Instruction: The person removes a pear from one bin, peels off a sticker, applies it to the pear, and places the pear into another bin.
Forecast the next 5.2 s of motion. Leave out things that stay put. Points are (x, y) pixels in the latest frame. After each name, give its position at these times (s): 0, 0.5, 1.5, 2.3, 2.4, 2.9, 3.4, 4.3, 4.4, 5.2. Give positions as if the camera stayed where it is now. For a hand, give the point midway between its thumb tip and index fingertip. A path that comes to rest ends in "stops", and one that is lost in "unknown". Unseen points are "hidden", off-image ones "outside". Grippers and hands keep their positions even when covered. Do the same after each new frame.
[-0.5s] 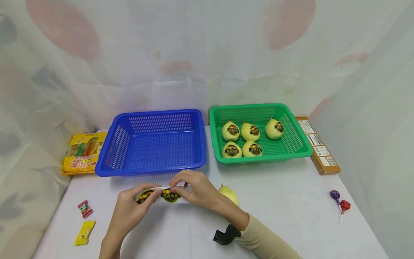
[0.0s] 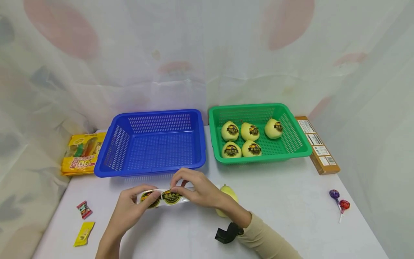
black and gold fruit sticker: (171, 196) (170, 198) (212, 165) (229, 205) stops
white sticker backing sheet: (164, 197) (163, 199) (166, 193) (166, 188) stops
left hand: (154, 194) (153, 195) (143, 194) (212, 206) (215, 205) stops
right hand: (167, 191) (166, 196) (213, 163) (227, 200) (225, 200) (223, 199) (219, 195) (228, 193) (227, 193) (224, 190)

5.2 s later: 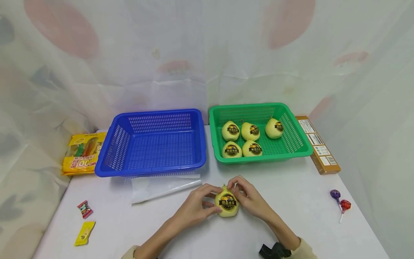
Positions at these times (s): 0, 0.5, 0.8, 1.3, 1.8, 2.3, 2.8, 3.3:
yellow pear: (226, 202) (227, 203) (227, 202) (227, 205) (227, 205) (237, 191) (270, 137) (274, 145)
black and gold fruit sticker: (228, 203) (228, 202) (229, 201) (229, 203) (228, 205) (241, 190) (273, 133) (276, 143)
white sticker backing sheet: (166, 189) (166, 189) (166, 189) (168, 189) (163, 195) (170, 196) (161, 200) (161, 200)
left hand: (218, 202) (220, 203) (218, 202) (173, 183) (162, 196) (174, 201) (204, 185) (228, 163)
right hand: (225, 190) (219, 194) (219, 193) (216, 199) (216, 209) (231, 196) (263, 136) (266, 145)

